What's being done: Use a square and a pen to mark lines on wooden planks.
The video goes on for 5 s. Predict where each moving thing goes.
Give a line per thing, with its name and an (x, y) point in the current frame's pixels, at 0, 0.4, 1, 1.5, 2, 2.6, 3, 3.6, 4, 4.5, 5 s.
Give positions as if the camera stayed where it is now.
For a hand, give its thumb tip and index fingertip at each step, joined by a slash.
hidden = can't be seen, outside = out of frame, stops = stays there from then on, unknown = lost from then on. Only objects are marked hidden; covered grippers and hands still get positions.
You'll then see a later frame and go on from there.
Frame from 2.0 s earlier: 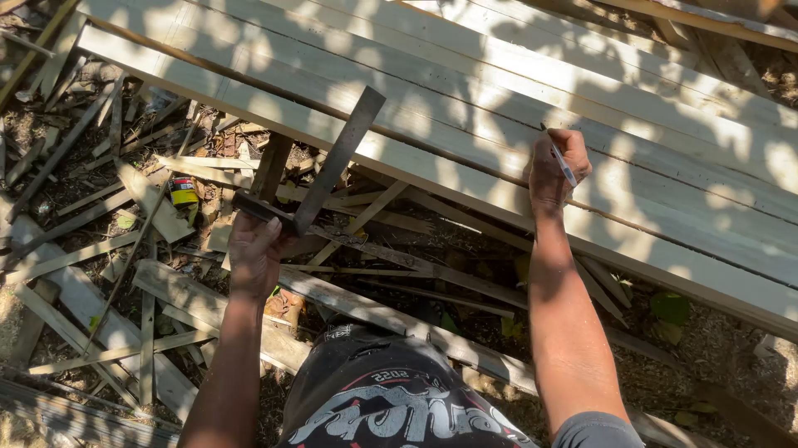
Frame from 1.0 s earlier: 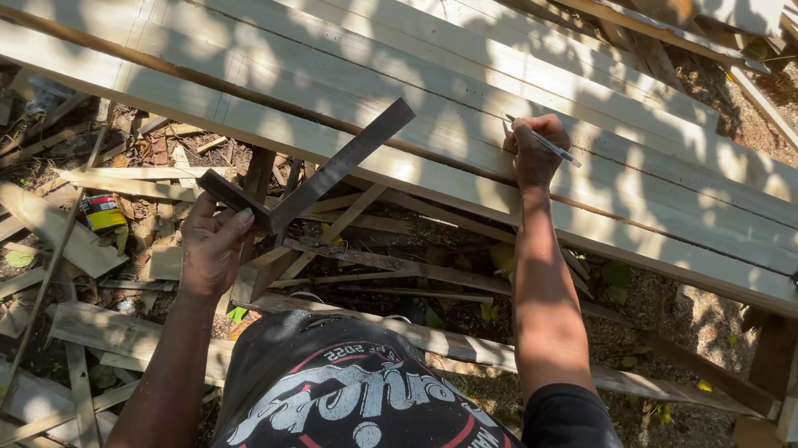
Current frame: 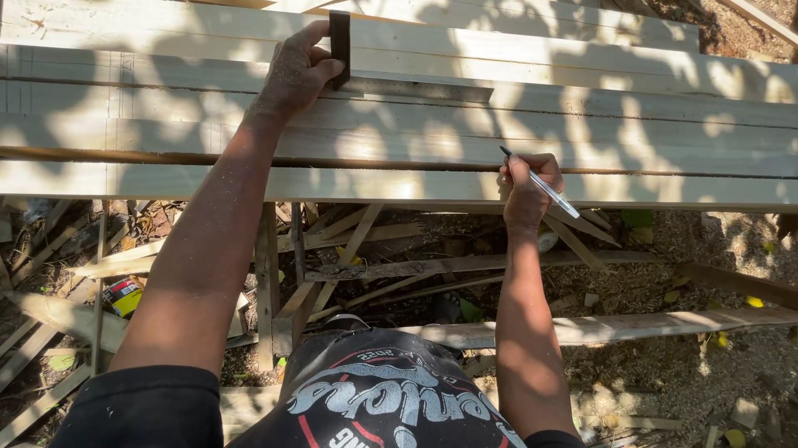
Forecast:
metal try square with dark handle: (394, 88) (394, 91) (415, 99) (415, 105) (69, 108) (118, 104) (130, 95) (207, 89) (221, 87) (232, 88) (80, 82)
clear white ballpoint pen: (541, 184) (523, 168) (385, 121) (390, 130) (367, 119) (365, 120) (367, 122) (384, 119) (384, 119) (376, 123) (378, 125)
left hand: (339, 63)/(343, 29) (341, 66)/(341, 31) (343, 72)/(344, 40) (349, 80)/(346, 45) (56, 158)/(26, 158) (90, 155)/(55, 154) (91, 154)/(54, 149) (124, 75)/(109, 29) (146, 63)/(142, 26) (160, 65)/(160, 50) (11, 122)/outside
right hand: (518, 157)/(520, 160) (495, 145)/(498, 146) (351, 111)/(356, 112) (354, 115)/(358, 112) (337, 107)/(341, 104) (340, 107)/(342, 104) (342, 109)/(345, 108) (354, 106)/(357, 106) (356, 105)/(360, 106) (346, 110)/(348, 109) (347, 111)/(350, 111)

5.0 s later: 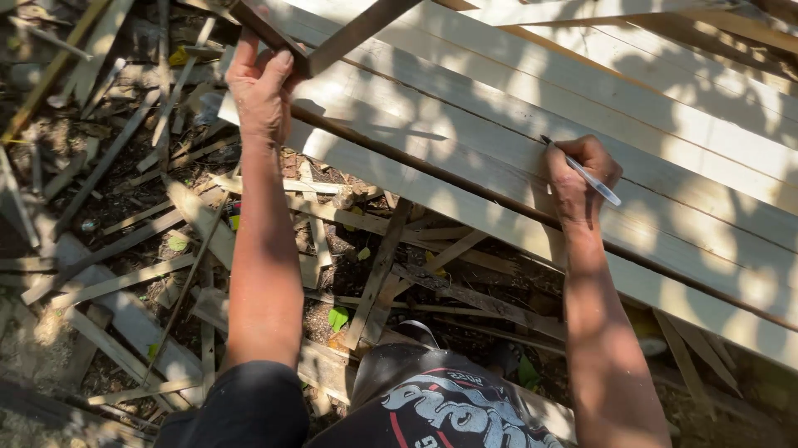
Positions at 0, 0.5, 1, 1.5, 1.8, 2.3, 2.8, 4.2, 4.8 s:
metal try square with dark handle: (349, 35) (405, 25) (460, 68) (467, 84) (472, 68) (467, 81) (463, 82) stops
clear white ballpoint pen: (583, 173) (589, 165) (614, 181) (624, 184) (627, 184) (630, 183) (627, 183) stops
left hand: (288, 53)/(261, 10) (340, 8)/(339, 26) (403, 25)/(411, 0) (416, 37)/outside (417, 25)/outside (414, 36)/outside (407, 38)/(400, 37) (409, 36)/outside (411, 39)/outside
right hand: (558, 146)/(560, 147) (563, 141)/(563, 141) (581, 155)/(585, 159) (595, 157)/(596, 160) (598, 158)/(599, 161) (601, 157)/(600, 157) (595, 157)/(598, 159) stops

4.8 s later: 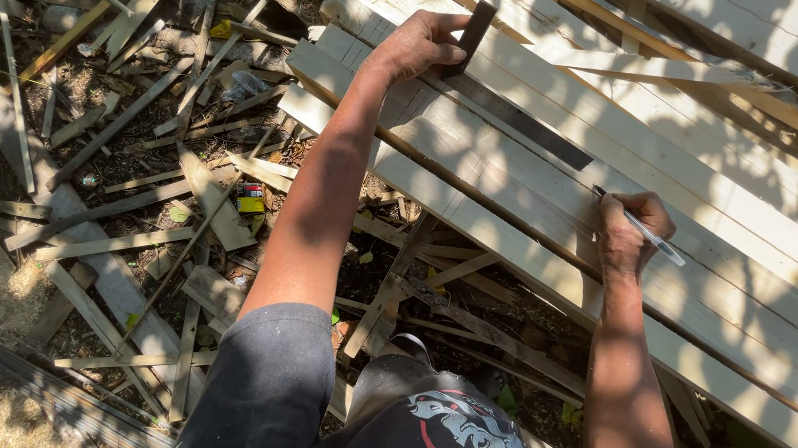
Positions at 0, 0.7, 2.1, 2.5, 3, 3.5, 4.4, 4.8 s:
metal try square with dark handle: (496, 107) (499, 103) (470, 109) (473, 109) (484, 118) (482, 128) (477, 120) (494, 126)
clear white ballpoint pen: (640, 227) (646, 222) (609, 217) (600, 220) (584, 234) (598, 238) (590, 233) (601, 240)
left hand: (460, 58)/(483, 19) (465, 58)/(481, 18) (432, 60)/(445, 24) (437, 63)/(451, 36) (447, 71)/(455, 44) (445, 80)/(451, 58) (444, 79)/(452, 62) (458, 80)/(466, 58)
right hand: (614, 198)/(616, 201) (617, 196)/(619, 201) (582, 189)/(584, 191) (580, 193)/(583, 197) (580, 204)/(584, 201) (584, 208)/(593, 202) (582, 209)/(587, 206) (591, 209)/(596, 208)

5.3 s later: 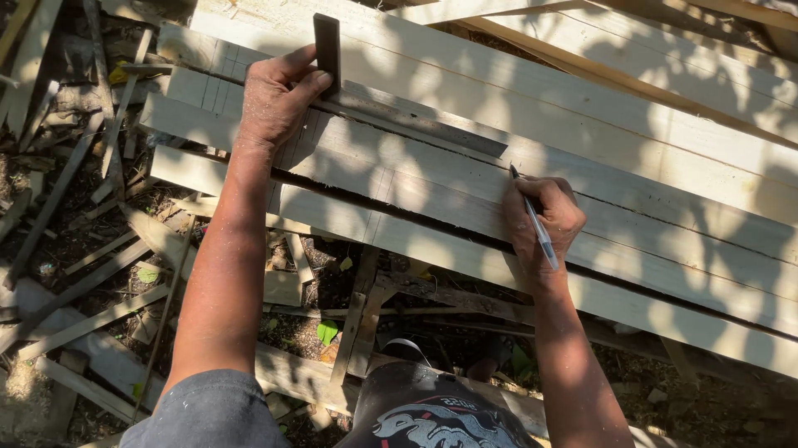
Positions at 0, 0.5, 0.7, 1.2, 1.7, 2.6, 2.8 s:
metal try square with dark handle: (391, 117) (401, 113) (399, 109) (393, 106) (395, 106) (407, 103) (406, 101)
clear white ballpoint pen: (535, 220) (544, 213) (547, 210) (540, 208) (542, 205) (554, 202) (554, 200)
left hand: (326, 79)/(326, 48) (337, 74)/(338, 45) (340, 76)/(339, 44) (329, 69)/(330, 34) (333, 68)/(332, 35) (344, 64)/(340, 31) (343, 61)/(340, 29)
right hand: (516, 187)/(520, 186) (525, 180)/(530, 182) (528, 178)/(531, 179) (518, 174)/(522, 176) (519, 173)/(524, 173) (533, 172)/(534, 171) (534, 169)/(533, 170)

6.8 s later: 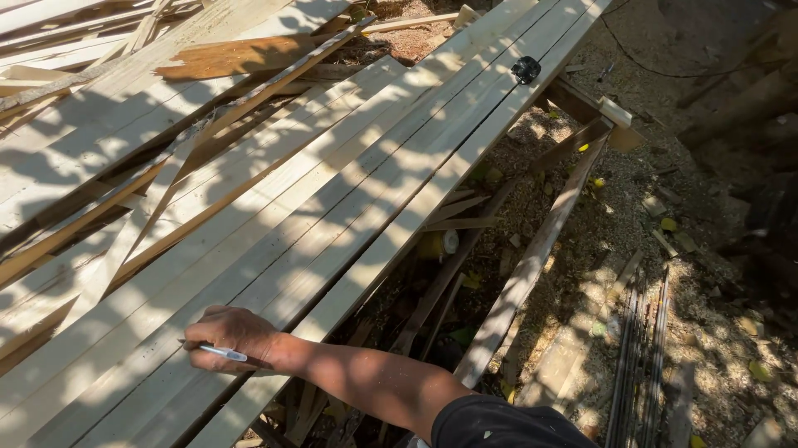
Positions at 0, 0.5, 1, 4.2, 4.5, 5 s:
clear white ballpoint pen: (216, 350) (219, 347) (266, 289) (34, 446) outside (29, 442)
right hand: (203, 357)/(196, 349) (203, 354)/(201, 348) (237, 297)/(235, 293) outside outside outside

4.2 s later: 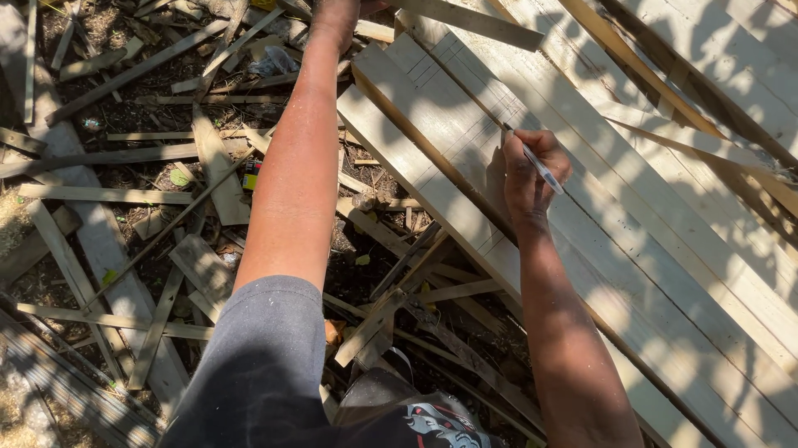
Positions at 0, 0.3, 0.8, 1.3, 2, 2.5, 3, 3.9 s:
metal try square with dark handle: hidden (360, 31) (302, 100) (288, 160) (259, 249) (422, 364) outside (512, 183)
clear white ballpoint pen: (535, 161) (532, 158) (538, 156) (540, 157) (591, 408) outside outside (611, 244)
right hand: (515, 138)/(517, 138) (512, 134)/(515, 132) (515, 131)/(518, 129) (517, 131)/(519, 129) (584, 366)/(587, 368) outside outside (589, 258)/(588, 252)

